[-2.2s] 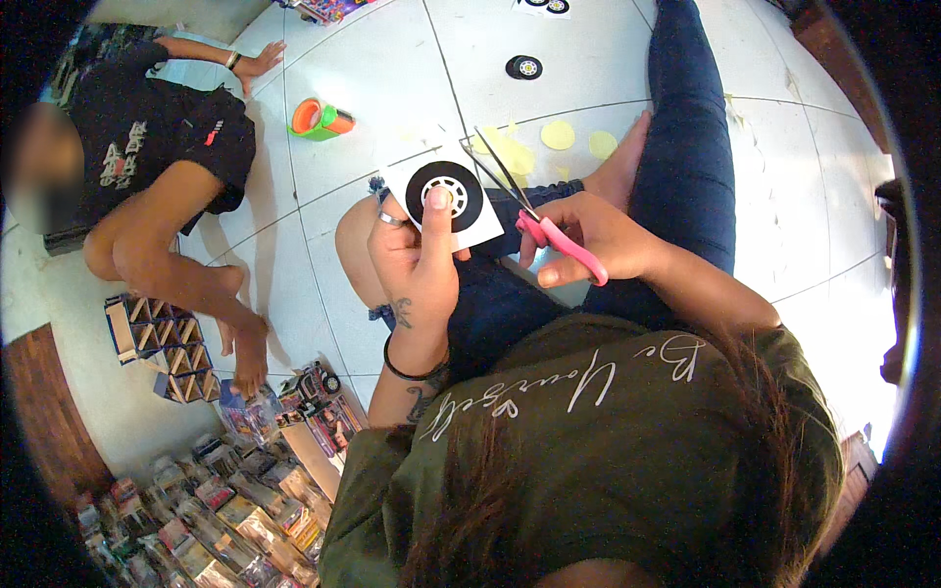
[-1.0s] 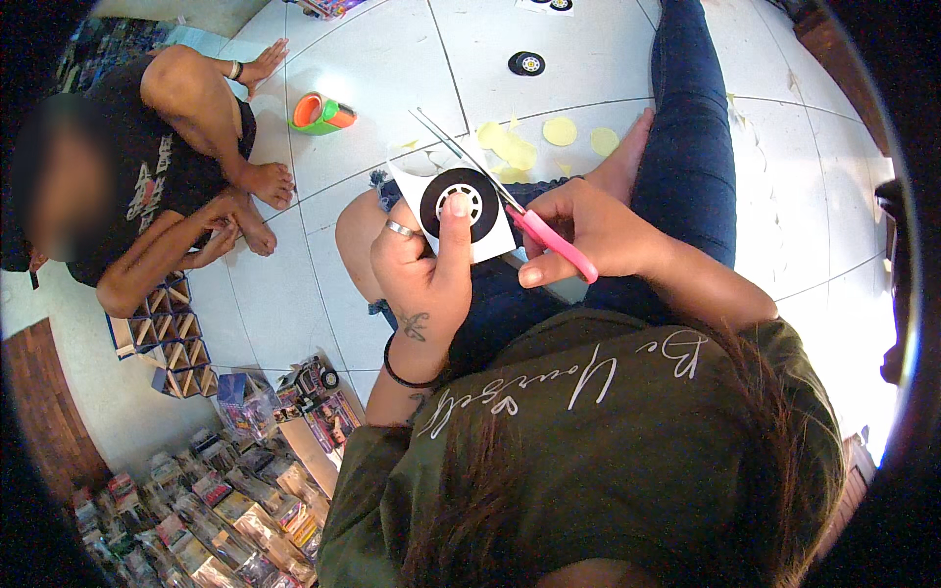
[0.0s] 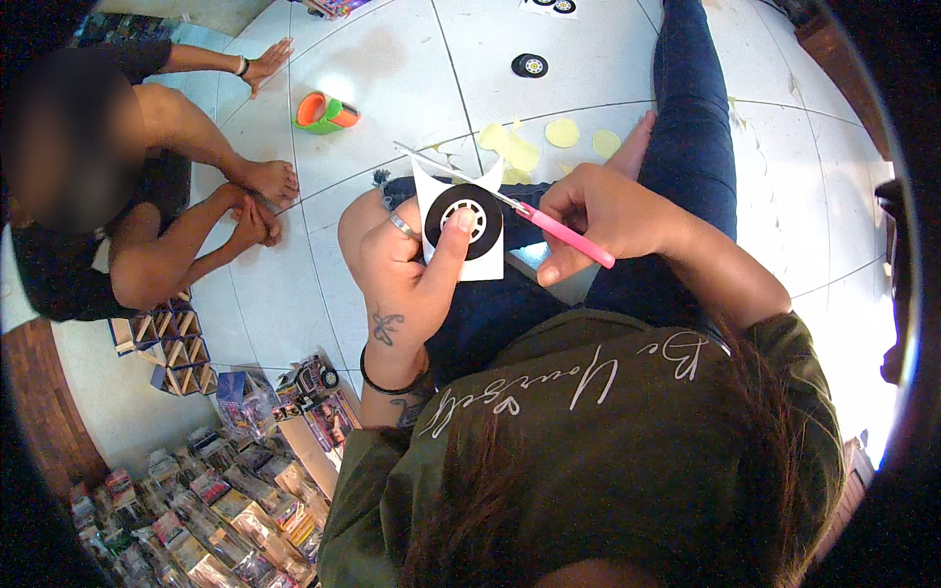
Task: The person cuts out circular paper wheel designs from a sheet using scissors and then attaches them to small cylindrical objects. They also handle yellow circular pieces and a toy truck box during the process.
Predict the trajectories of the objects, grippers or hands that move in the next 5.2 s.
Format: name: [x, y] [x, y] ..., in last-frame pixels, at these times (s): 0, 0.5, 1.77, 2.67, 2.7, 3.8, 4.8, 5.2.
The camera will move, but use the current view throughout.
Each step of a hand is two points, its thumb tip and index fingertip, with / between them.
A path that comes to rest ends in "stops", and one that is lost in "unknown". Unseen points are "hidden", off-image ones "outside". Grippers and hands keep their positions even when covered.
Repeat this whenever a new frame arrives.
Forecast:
pink-handled scissors: [526, 212] [533, 210] [576, 143] [524, 221] [524, 221] [528, 221] [539, 215] [541, 213]
round paper wheel sticker: [463, 222] [458, 225] [435, 179] [462, 212] [462, 213] [466, 226] [473, 239] [480, 242]
left hand: [458, 213]/[458, 214] [459, 218]/[454, 219] [441, 169]/[450, 182] [473, 201]/[472, 209] [473, 201]/[472, 209] [484, 220]/[476, 218] [493, 238]/[492, 226] [499, 244]/[494, 237]
right hand: [539, 284]/[579, 254] [550, 277]/[593, 246] [535, 197]/[555, 160] [525, 289]/[552, 272] [524, 289]/[551, 272] [536, 288]/[571, 263] [566, 278]/[596, 239] [568, 272]/[605, 230]

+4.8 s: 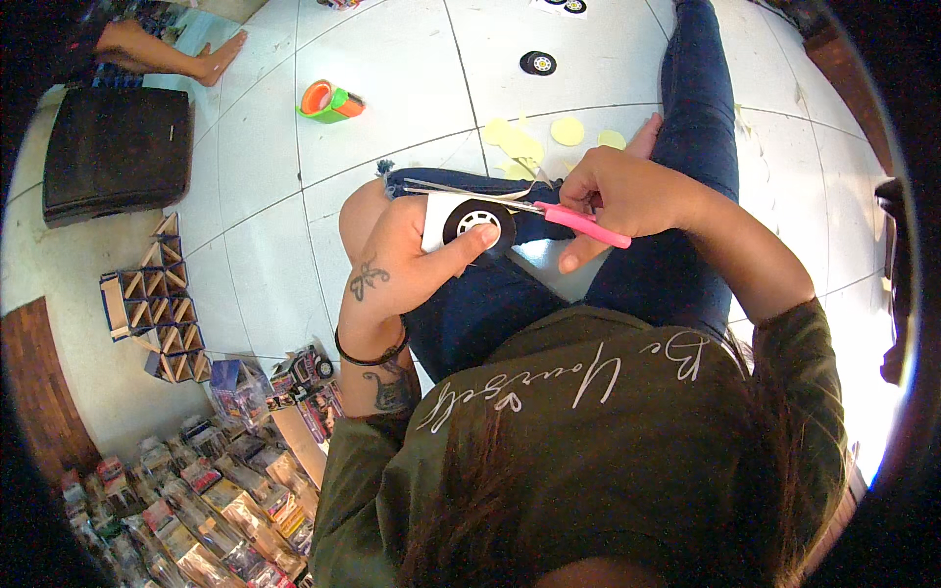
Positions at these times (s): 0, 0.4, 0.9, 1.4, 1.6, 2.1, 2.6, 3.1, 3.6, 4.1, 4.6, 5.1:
pink-handled scissors: [544, 210] [546, 208] [528, 204] [527, 210] [527, 211] [531, 213] [537, 211] [544, 206] [553, 202] [533, 196] [525, 220] [524, 217]
round paper wheel sticker: [478, 231] [484, 234] [470, 196] [471, 207] [469, 206] [473, 212] [474, 220] [486, 225] [488, 228] [469, 187] [464, 218] [460, 228]
left hand: [498, 231]/[497, 219] [504, 237]/[498, 230] [409, 172]/[438, 161] [476, 189]/[488, 209] [477, 192]/[488, 211] [485, 197]/[492, 206] [493, 208]/[497, 213] [507, 216]/[498, 236] [516, 224]/[509, 234] [446, 181]/[481, 185] [478, 203]/[495, 220] [480, 212]/[490, 231]
right hand: [569, 275]/[600, 236] [571, 269]/[609, 228] [526, 262]/[558, 254] [525, 276]/[556, 257] [526, 277]/[559, 260] [531, 277]/[571, 260] [550, 278]/[591, 250] [570, 269]/[610, 235] [583, 265]/[622, 223] [533, 260]/[568, 245] [522, 288]/[551, 266] [533, 285]/[574, 256]

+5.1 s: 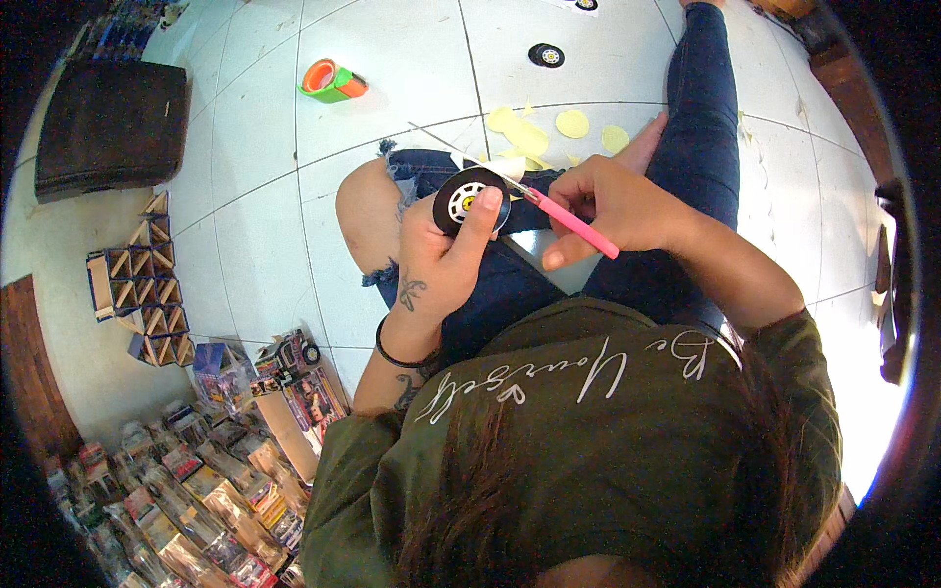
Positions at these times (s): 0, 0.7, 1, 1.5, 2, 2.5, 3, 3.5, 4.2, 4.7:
pink-handled scissors: [537, 197] [543, 192] [573, 113] [595, 118] [585, 126] stops
round paper wheel sticker: [472, 204] [473, 214] [462, 175] [394, 51] [392, 77] [400, 81] [388, 87] [311, 110] [311, 110] [441, 134]
red toy truck: hidden hidden hidden outside outside outside outside [475, 50] [477, 90] [442, 69]
left hand: [495, 188]/[501, 210] [499, 211]/[496, 233] [474, 170]/[497, 166] [384, 38]/[410, 37] [382, 73]/[397, 62] [394, 73]/[406, 60] [378, 81]/[387, 72] [305, 99]/[315, 92] [295, 108]/[321, 92] [432, 134]/[436, 127]
right hand: [542, 268]/[581, 242] [560, 258]/[603, 226] [586, 160]/[600, 126] [615, 109]/[620, 99] outside outside unknown

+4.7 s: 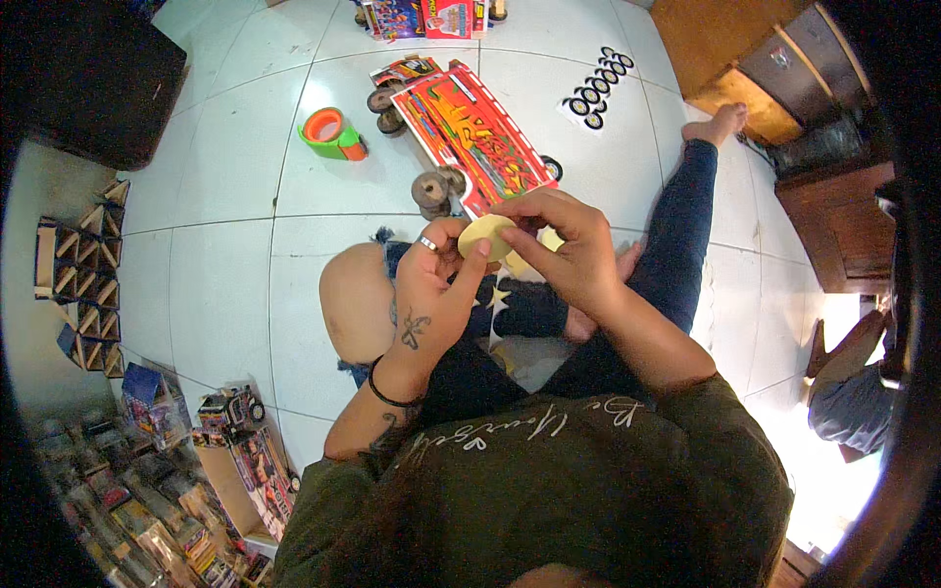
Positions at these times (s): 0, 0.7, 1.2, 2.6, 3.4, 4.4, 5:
round paper wheel sticker: [488, 238] [500, 346] [437, 308] [499, 359] [531, 348] [523, 317] [441, 266]
thin paper offcut strip: [498, 301] [498, 301] [658, 208] [595, 209] stops
left hand: [480, 237]/[479, 227] [485, 347]/[485, 342] [424, 309]/[424, 304] [503, 360]/[502, 355] [528, 359]/[525, 356] [523, 311]/[518, 308] [446, 270]/[443, 265]
right hand: [505, 236]/[500, 195] [525, 338]/[530, 315] [668, 206]/[667, 197] [509, 366]/[515, 355] [540, 354]/[546, 343] [539, 324]/[538, 306] [515, 325]/[515, 296]

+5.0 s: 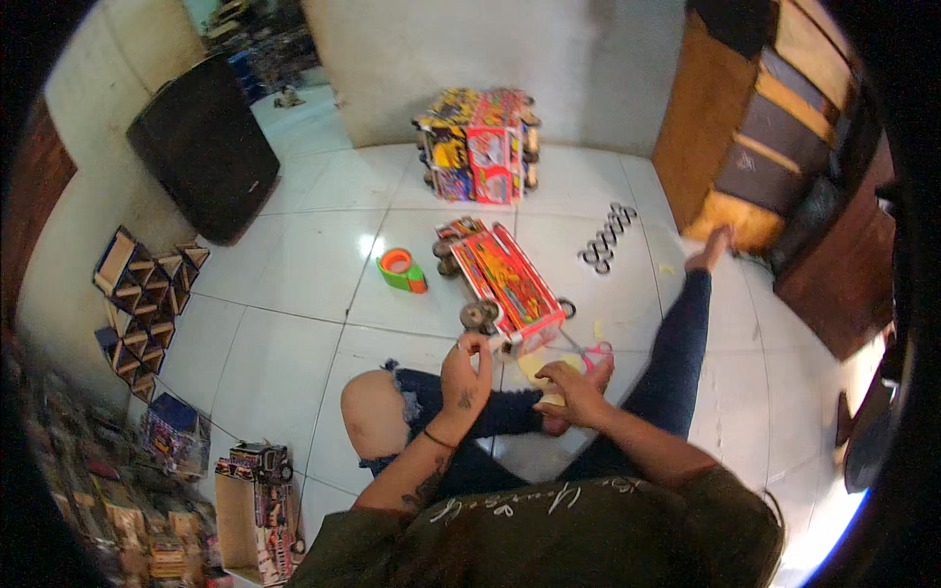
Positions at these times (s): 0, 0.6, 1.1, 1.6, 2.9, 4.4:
round paper wheel sticker: [488, 344] [449, 298] [475, 309] stops
round paper wheel sticker: [566, 309] hidden hidden hidden hidden [589, 305]
left hand: [491, 347]/[490, 344] [441, 325]/[424, 309] [449, 311]/[446, 310] [456, 315]/[463, 318] [470, 322]/[469, 321] [466, 338]/[454, 307]
right hand: [539, 401]/[540, 382] [468, 310]/[473, 316] [496, 308]/[501, 304] [493, 309]/[497, 307] [492, 311]/[499, 311] [582, 306]/[588, 312]

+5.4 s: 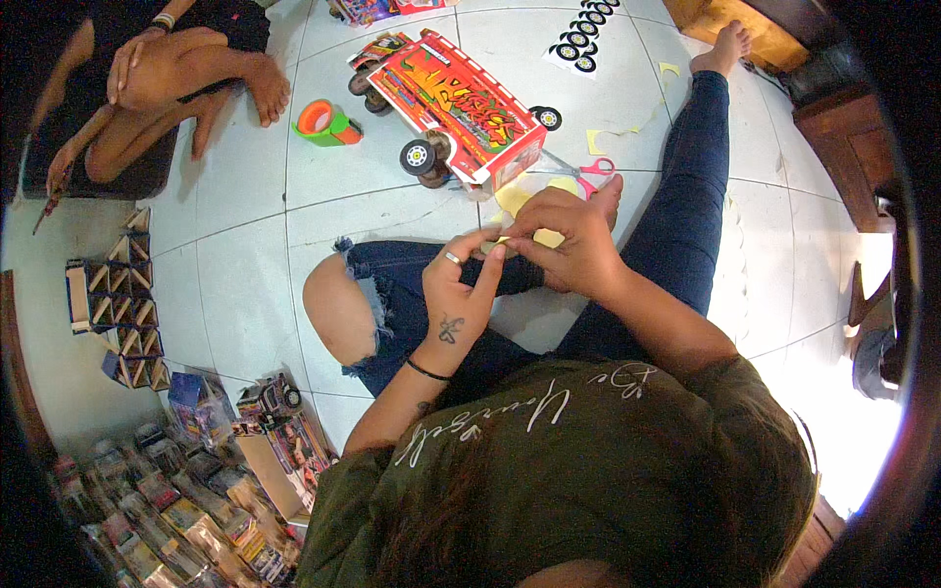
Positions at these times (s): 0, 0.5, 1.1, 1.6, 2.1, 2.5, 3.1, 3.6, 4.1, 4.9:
round paper wheel sticker: [501, 243] [505, 258] [505, 255] [501, 258] [506, 256] [511, 243] [448, 219] [371, 137] [379, 69] [380, 81]
yellow circular backing paper: hidden hidden hidden hidden hidden hidden [508, 269] [541, 278] stops
left hand: [497, 246]/[497, 240] [494, 269]/[499, 254] [492, 265]/[496, 252] [490, 267]/[492, 257] [495, 268]/[497, 255] [507, 259]/[504, 248] [428, 214]/[430, 215] [384, 161]/[378, 166] [347, 93]/[344, 95] [359, 88]/[368, 90]
right hand: [515, 246]/[516, 231] [522, 267]/[525, 248] [525, 264]/[526, 245] [524, 260]/[526, 246] [527, 268]/[526, 250] [528, 259]/[534, 248] [524, 286]/[512, 268] [388, 141]/[397, 152] [390, 64]/[391, 47] [391, 70]/[393, 52]

